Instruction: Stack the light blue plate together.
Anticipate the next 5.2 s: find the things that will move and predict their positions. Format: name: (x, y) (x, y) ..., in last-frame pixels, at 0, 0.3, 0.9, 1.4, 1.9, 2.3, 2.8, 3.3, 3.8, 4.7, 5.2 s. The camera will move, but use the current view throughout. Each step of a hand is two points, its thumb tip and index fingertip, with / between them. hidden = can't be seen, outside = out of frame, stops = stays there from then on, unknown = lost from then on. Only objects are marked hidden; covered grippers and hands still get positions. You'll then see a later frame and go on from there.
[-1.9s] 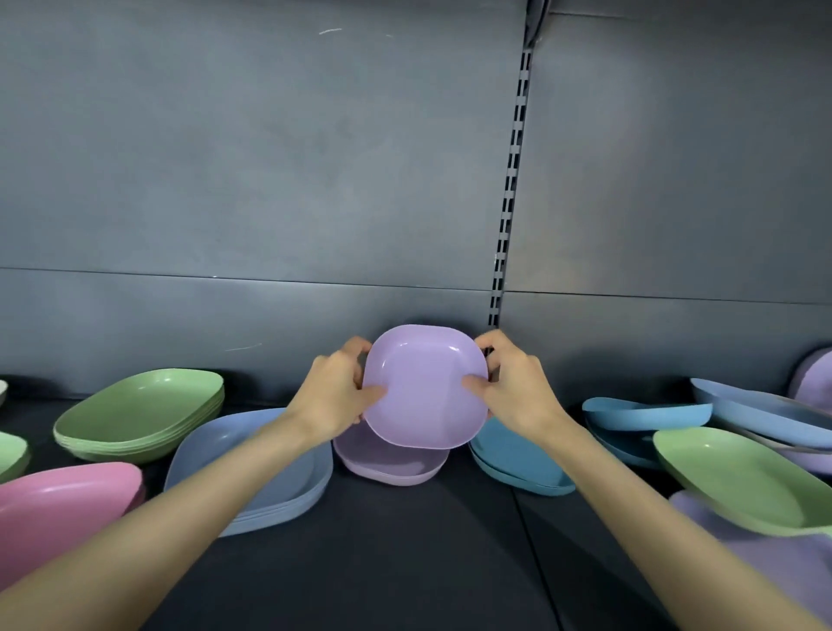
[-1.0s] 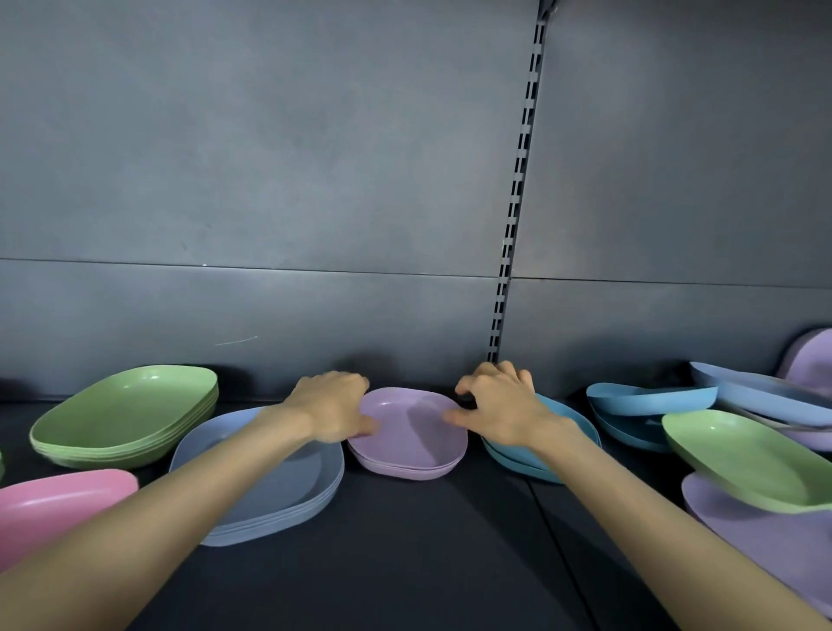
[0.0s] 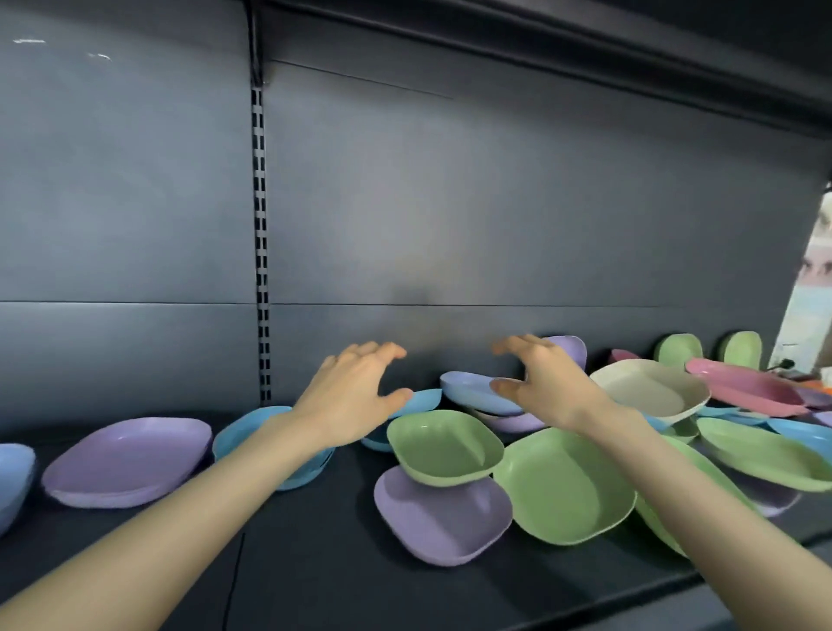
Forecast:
small sky-blue plate: (415, 402) (415, 402) (415, 402) (415, 402) (397, 405) (403, 400) (397, 393) (391, 370) (337, 337) (27, 398) (239, 411)
periwinkle blue square plate: (481, 392) (481, 392) (481, 392) (481, 392) (486, 395) (491, 398) (492, 400) (499, 385) (456, 343) (253, 381) (374, 386)
left hand: (412, 382)/(405, 341) (437, 397)/(424, 362) (418, 403)/(409, 388) (401, 371)/(382, 387) (395, 379)/(362, 399) (388, 386)/(371, 397) (374, 390)/(361, 380) (367, 383)/(351, 356) (308, 360)/(294, 363) outside (181, 420)/(208, 374)
right hand: (490, 374)/(491, 342) (509, 387)/(504, 362) (474, 405)/(475, 384) (478, 377)/(484, 377) (482, 388)/(487, 368) (476, 396)/(482, 379) (480, 398)/(483, 382) (493, 354)/(499, 352) (485, 313)/(481, 326) (304, 354)/(301, 357) (412, 374)/(412, 369)

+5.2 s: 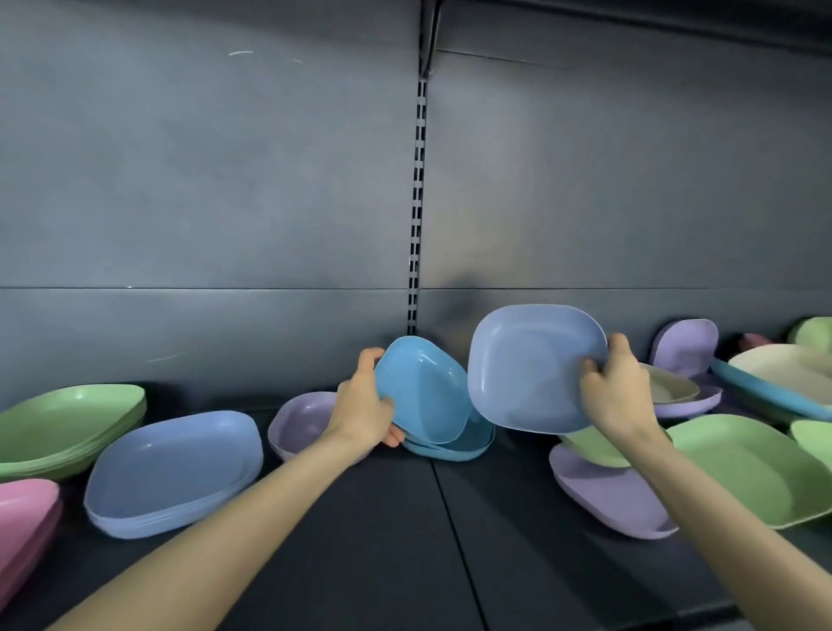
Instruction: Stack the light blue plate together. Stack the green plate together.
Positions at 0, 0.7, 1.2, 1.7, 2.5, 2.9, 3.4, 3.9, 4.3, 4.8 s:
small sky-blue plate: (422, 389) (437, 425) stops
periwinkle blue square plate: (538, 368) (495, 359) (314, 364) (180, 432) (213, 454) stops
green square plate: (597, 446) (597, 446) (597, 446) (597, 446) (597, 446) (597, 446) (597, 446) (597, 446) (597, 446) (605, 423)
left hand: (374, 396)/(387, 354) (417, 383)/(407, 376) (245, 389)/(244, 390) (99, 455)/(91, 415) (155, 416)/(165, 377) (325, 386)/(341, 323) (639, 472)/(626, 404) (608, 413)/(581, 374) (607, 418)/(567, 382) (615, 418)/(585, 397)
right hand: (594, 358)/(589, 353) (545, 343)/(535, 336) (366, 342)/(366, 344) (241, 402)/(244, 385) (259, 394)/(277, 363) (444, 374)/(461, 331) (767, 467)/(751, 418) (688, 406)/(682, 378) (658, 380)/(651, 363) (700, 393)/(689, 374)

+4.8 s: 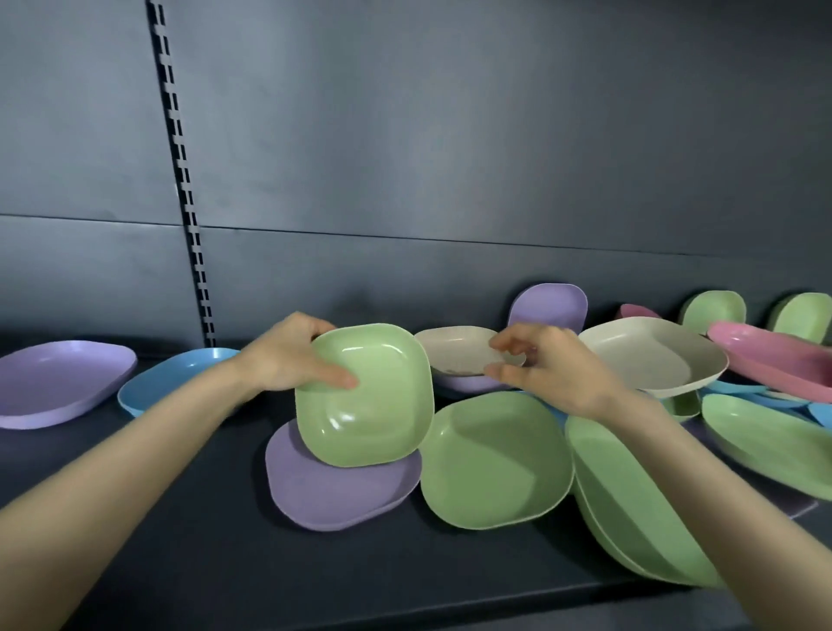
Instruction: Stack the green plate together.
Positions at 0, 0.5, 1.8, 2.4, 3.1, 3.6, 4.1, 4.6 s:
green square plate: (365, 394) (363, 380) outside outside outside outside outside hidden
green rounded plate: (497, 459) (494, 458) outside outside outside outside outside outside
left hand: (362, 390)/(351, 363) (345, 375)/(331, 378) outside outside outside outside outside outside
right hand: (483, 365)/(486, 343) (493, 436)/(498, 402) (20, 320)/(41, 321) outside outside outside outside outside

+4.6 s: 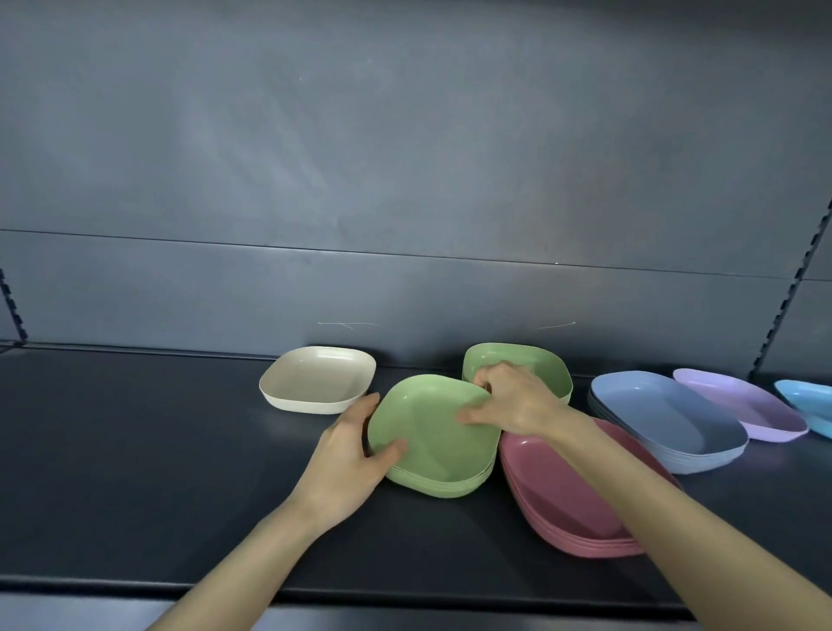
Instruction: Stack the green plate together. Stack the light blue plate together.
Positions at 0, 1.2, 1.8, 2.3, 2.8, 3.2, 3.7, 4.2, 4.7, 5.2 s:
left hand: (404, 436)/(396, 400) outside outside outside outside outside outside outside outside outside
right hand: (457, 415)/(486, 400) outside outside outside outside outside outside outside outside outside

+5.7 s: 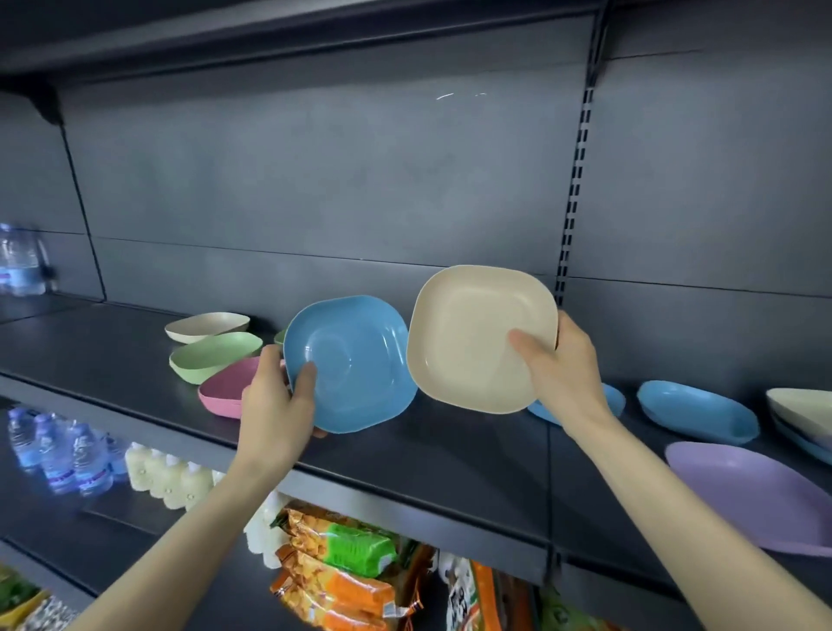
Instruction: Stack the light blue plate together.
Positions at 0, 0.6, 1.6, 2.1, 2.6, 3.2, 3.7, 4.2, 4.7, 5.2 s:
sky-blue square plate: (350, 363) (248, 306) (205, 288) (154, 274) (148, 280) (166, 287) (233, 313) (363, 332) (536, 358) (570, 383)
beige square plate: (482, 338) (365, 296) (309, 295) (257, 295) (230, 327) (223, 335) (223, 335) (223, 335) hidden hidden
left hand: (306, 355)/(303, 345) (223, 304)/(220, 302) (202, 289)/(201, 284) (152, 274)/(153, 271) (156, 281)/(159, 280) (185, 287)/(187, 288) (246, 317)/(248, 313) (364, 336)/(366, 320) (513, 357)/(521, 335) (540, 390)/(539, 369)
right hand: (515, 329)/(521, 316) (377, 286)/(382, 277) (308, 286)/(322, 282) (253, 283)/(271, 281) (225, 320)/(243, 313) (201, 287)/(214, 284) (280, 310)/(297, 307) (412, 329)/(426, 322) (571, 361)/(600, 352) (601, 395)/(618, 390)

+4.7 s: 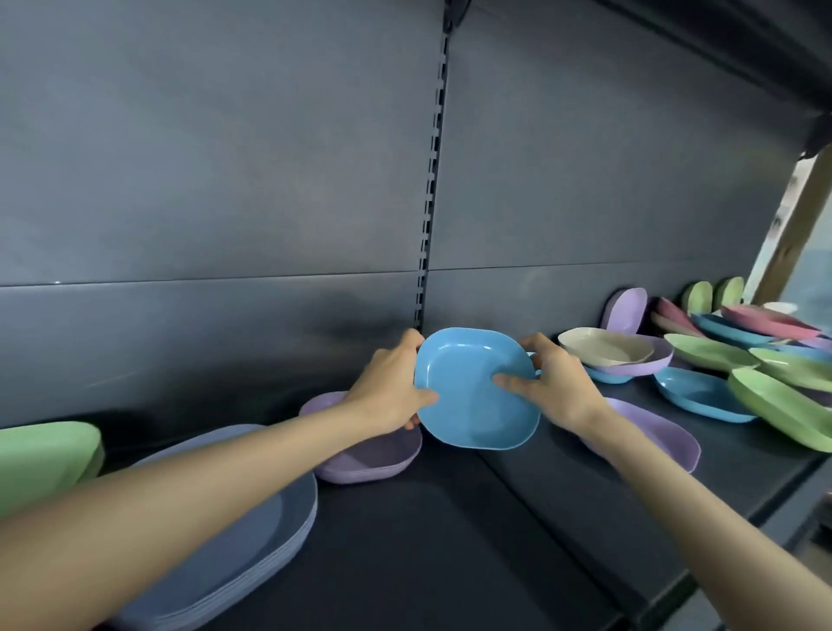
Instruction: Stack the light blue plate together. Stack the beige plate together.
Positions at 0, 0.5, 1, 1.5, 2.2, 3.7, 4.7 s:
sky-blue square plate: (477, 388) (485, 396) (504, 401) (504, 401) (504, 401) (504, 401) hidden
small sky-blue plate: (539, 372) (539, 372) (539, 372) (539, 372) (531, 380) (475, 375) (473, 405)
beige square plate: (605, 347) (605, 347) (605, 347) (605, 347) (600, 348) (557, 326) (549, 341)
left hand: (428, 390)/(425, 358) (440, 410)/(422, 385) (456, 390)/(437, 367) (529, 350)/(508, 336) (561, 382)/(501, 356) (456, 362)/(436, 322) (456, 377)/(432, 362)
right hand: (492, 373)/(507, 354) (491, 391)/(498, 380) (501, 373)/(497, 357) (593, 335)/(592, 325) (603, 346)/(600, 328) (570, 311)/(564, 295) (562, 329)/(560, 315)

